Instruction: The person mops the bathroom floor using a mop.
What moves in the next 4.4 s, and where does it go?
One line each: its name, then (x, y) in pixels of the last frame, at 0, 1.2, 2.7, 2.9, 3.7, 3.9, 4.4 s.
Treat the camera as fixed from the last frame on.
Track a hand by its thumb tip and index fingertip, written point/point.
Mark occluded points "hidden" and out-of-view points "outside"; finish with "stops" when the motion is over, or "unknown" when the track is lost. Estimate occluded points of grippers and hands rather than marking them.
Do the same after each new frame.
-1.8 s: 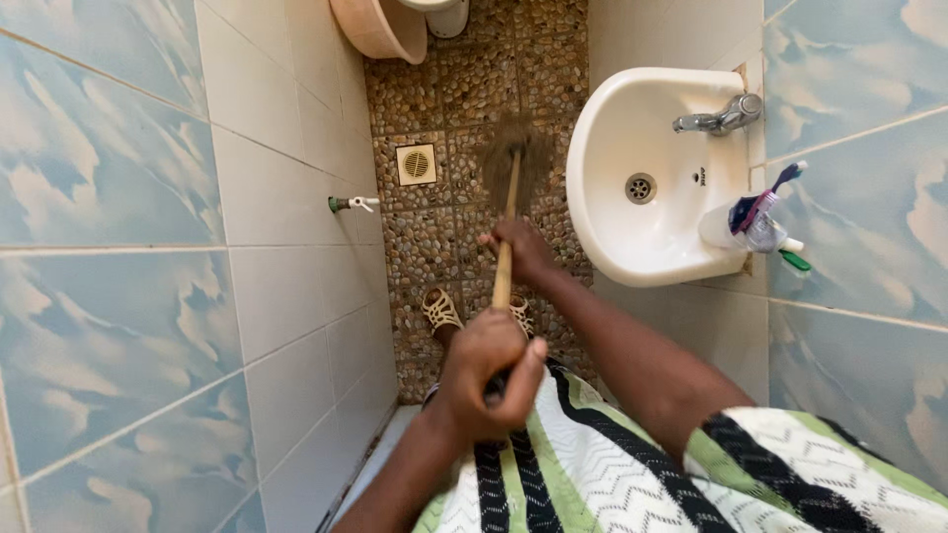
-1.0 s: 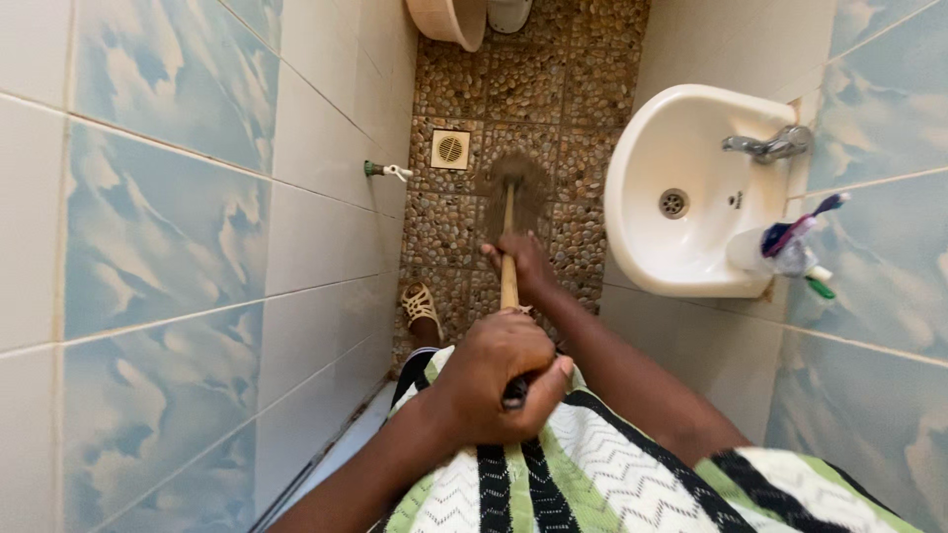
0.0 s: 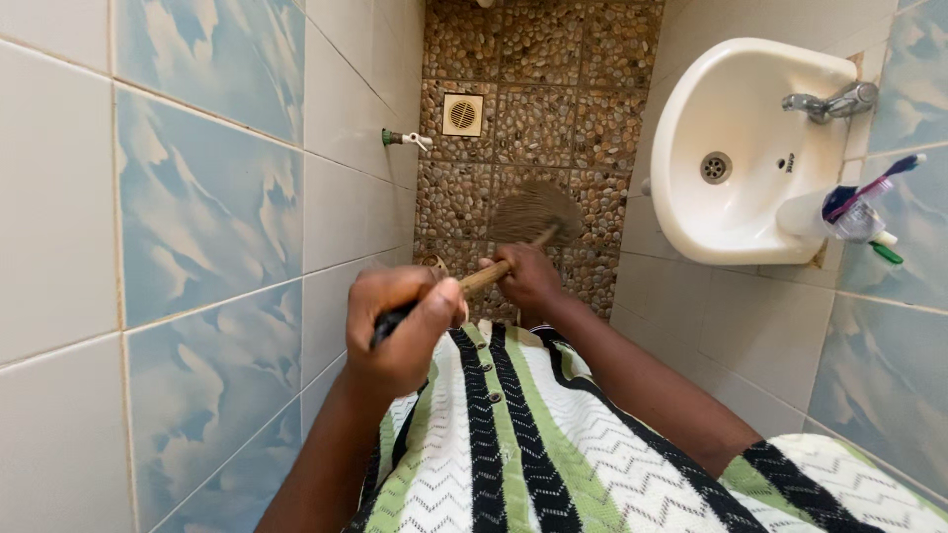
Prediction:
wooden-handled string mop: (539, 240) (471, 208) (503, 243) (519, 202) (520, 213) (532, 175) (493, 228)
left hand: (451, 289)/(441, 332) (472, 363)/(436, 391) (458, 324)/(433, 363) (513, 327)/(485, 351) (468, 309)/(453, 346) (503, 286)/(485, 307) (411, 341)/(403, 374)
right hand: (480, 263)/(500, 275) (443, 240)/(458, 243) (446, 271)/(461, 276) (480, 232)/(495, 242) (474, 250)/(479, 252) (496, 210)/(503, 215) (435, 266)/(452, 273)

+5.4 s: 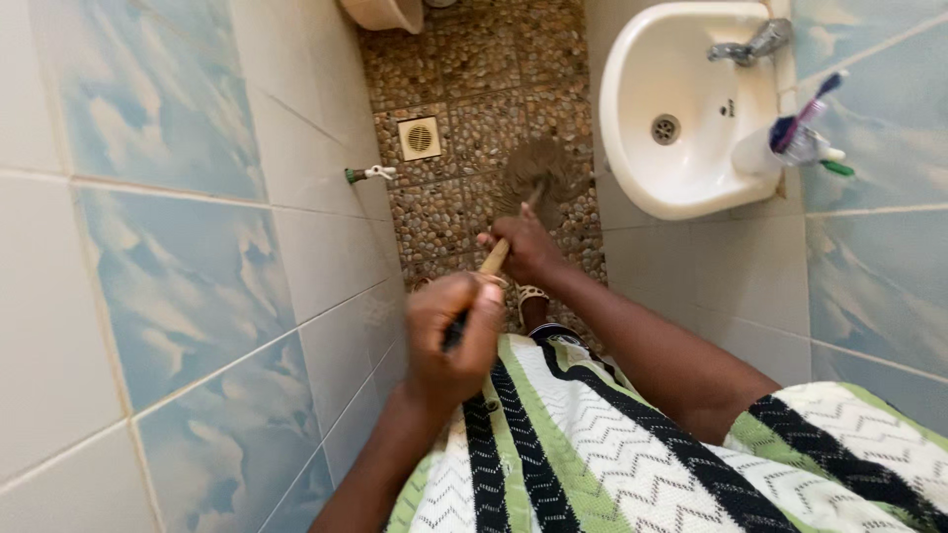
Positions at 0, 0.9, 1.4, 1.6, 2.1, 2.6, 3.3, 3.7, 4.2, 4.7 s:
wooden-handled string mop: (529, 204) (557, 208) (539, 204) (517, 215) (505, 164) (472, 165) (398, 122) (414, 57) (455, 35) outside
left hand: (490, 291)/(483, 325) (525, 305)/(510, 329) (518, 326)/(490, 354) (517, 338)/(494, 369) (549, 282)/(531, 305) (514, 276)/(506, 299) (333, 179)/(336, 198) (387, 109)/(383, 132) (381, 94)/(388, 127) (488, 43)/(466, 62)
right hand: (482, 242)/(502, 246) (501, 244)/(517, 251) (485, 246)/(499, 250) (468, 272)/(482, 274) (481, 216)/(489, 212) (474, 227)/(469, 223) (358, 197)/(379, 194) (395, 133)/(405, 132) (404, 145)/(427, 140) (466, 52)/(476, 56)

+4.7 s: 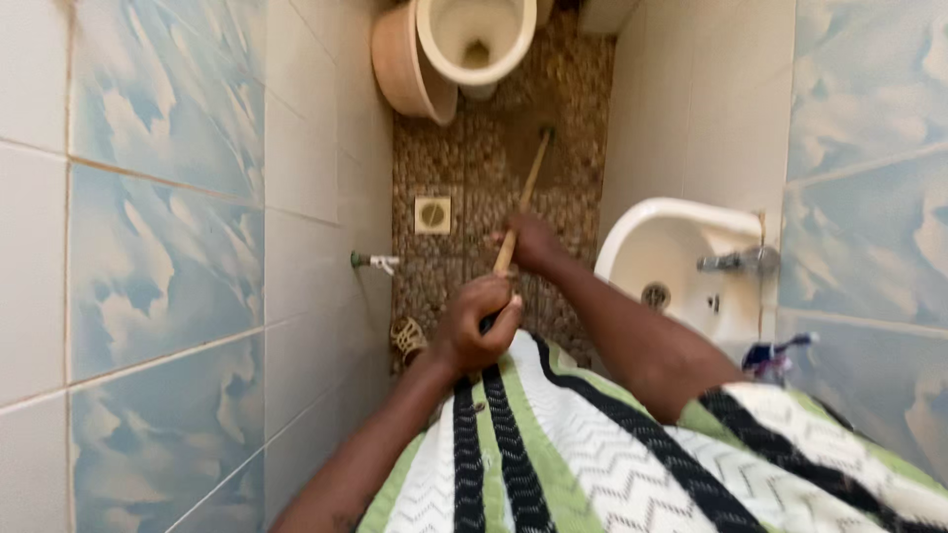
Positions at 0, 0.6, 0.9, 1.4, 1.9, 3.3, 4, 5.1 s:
wooden-handled string mop: (524, 201) (393, 248) (383, 226) (481, 233) (491, 234) (514, 221) (525, 193) (536, 190)
left hand: (513, 303)/(489, 319) (368, 362)/(354, 384) (370, 337)/(357, 358) (403, 301)/(410, 326) (425, 336)/(410, 361) (472, 314)/(466, 341) (503, 271)/(499, 298) (488, 259)/(497, 268)
right hand: (495, 235)/(503, 238) (381, 281)/(400, 283) (375, 261)/(392, 261) (443, 266)/(455, 270) (452, 266)/(458, 271) (464, 258)/(474, 269) (483, 221)/(496, 241) (479, 220)/(487, 235)

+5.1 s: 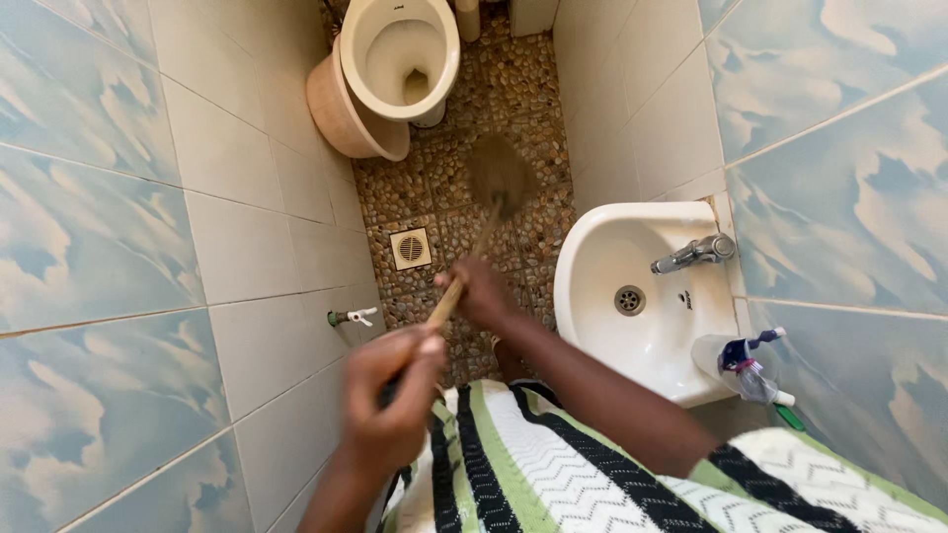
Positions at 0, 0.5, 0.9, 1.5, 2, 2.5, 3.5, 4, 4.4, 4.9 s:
wooden-handled string mop: (480, 247) (484, 237) (486, 237) (496, 379) (378, 481) (470, 492) outside outside (471, 478) outside
left hand: (431, 349)/(443, 356) (442, 342)/(434, 377) (418, 313)/(435, 344) (405, 480)/(396, 528) outside outside outside outside outside outside
right hand: (439, 278)/(451, 290) (444, 267)/(459, 273) (438, 258)/(451, 272) (444, 359)/(457, 374) (343, 460)/(365, 464) (408, 469)/(425, 468) (396, 530)/(420, 527) outside (439, 447)/(453, 449) outside/(459, 517)

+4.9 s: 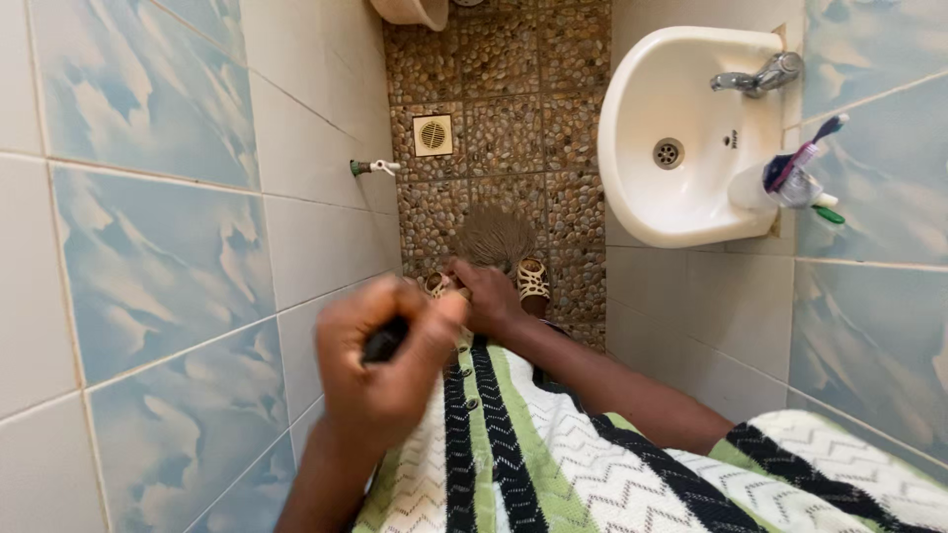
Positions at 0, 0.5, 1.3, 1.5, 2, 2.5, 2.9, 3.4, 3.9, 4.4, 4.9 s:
wooden-handled string mop: (487, 255) (517, 203) (545, 206) (545, 186) (501, 252) (541, 183) (478, 190) (445, 246) (453, 169) (468, 239) (492, 203)
left hand: (444, 303)/(421, 351) (480, 285)/(458, 328) (509, 271)/(482, 309) (522, 277)/(496, 308) (457, 185)/(453, 235) (524, 276)/(496, 305) (456, 287)/(427, 324) (359, 293)/(367, 338) (476, 285)/(462, 314) (389, 329)/(401, 346) (494, 312)/(484, 340)
right hand: (439, 301)/(451, 283) (479, 229)/(481, 226) (500, 231)/(502, 236) (507, 215)/(505, 210) (500, 263)/(496, 250) (511, 215)/(512, 207) (445, 228)/(446, 224) (398, 281)/(410, 282) (440, 215)/(442, 209) (419, 288)/(432, 294) (451, 241)/(466, 243)

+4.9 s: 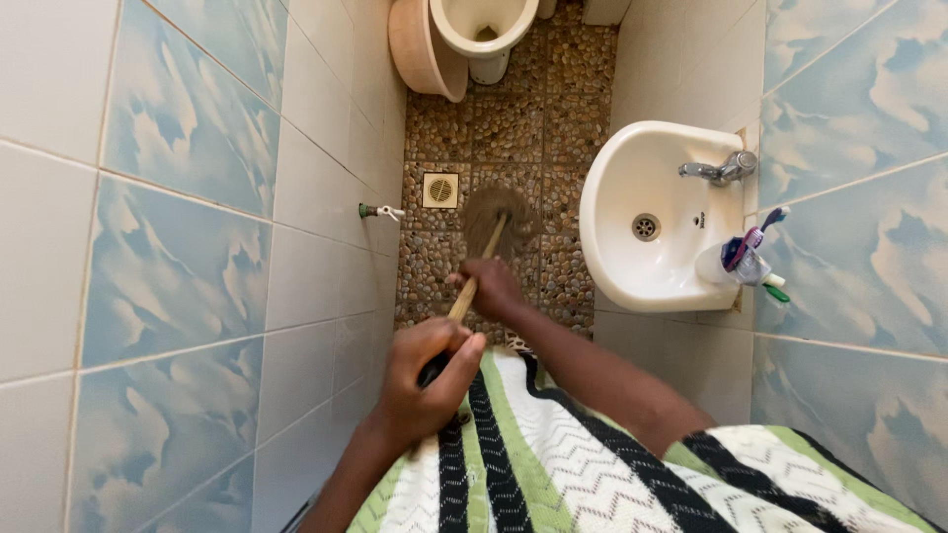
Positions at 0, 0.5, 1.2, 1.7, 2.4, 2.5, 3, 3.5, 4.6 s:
wooden-handled string mop: (489, 249) (474, 284) (461, 253) (383, 297) (384, 291) (408, 296) (499, 300) (405, 299) (505, 316)
left hand: (476, 344)/(464, 368) (466, 375)/(437, 414) (465, 359)/(436, 386) (356, 373)/(326, 409) (234, 337)/(248, 381) (224, 325)/(230, 378) (354, 316)/(365, 350) (360, 369)/(344, 425) (341, 350)/(345, 386)
right hand: (449, 280)/(462, 284) (423, 323)/(443, 327) (435, 285)/(450, 288) (374, 324)/(389, 325) (347, 321)/(364, 323) (363, 319)/(377, 320) (446, 312)/(458, 318) (371, 322)/(388, 332) (434, 327)/(446, 335)

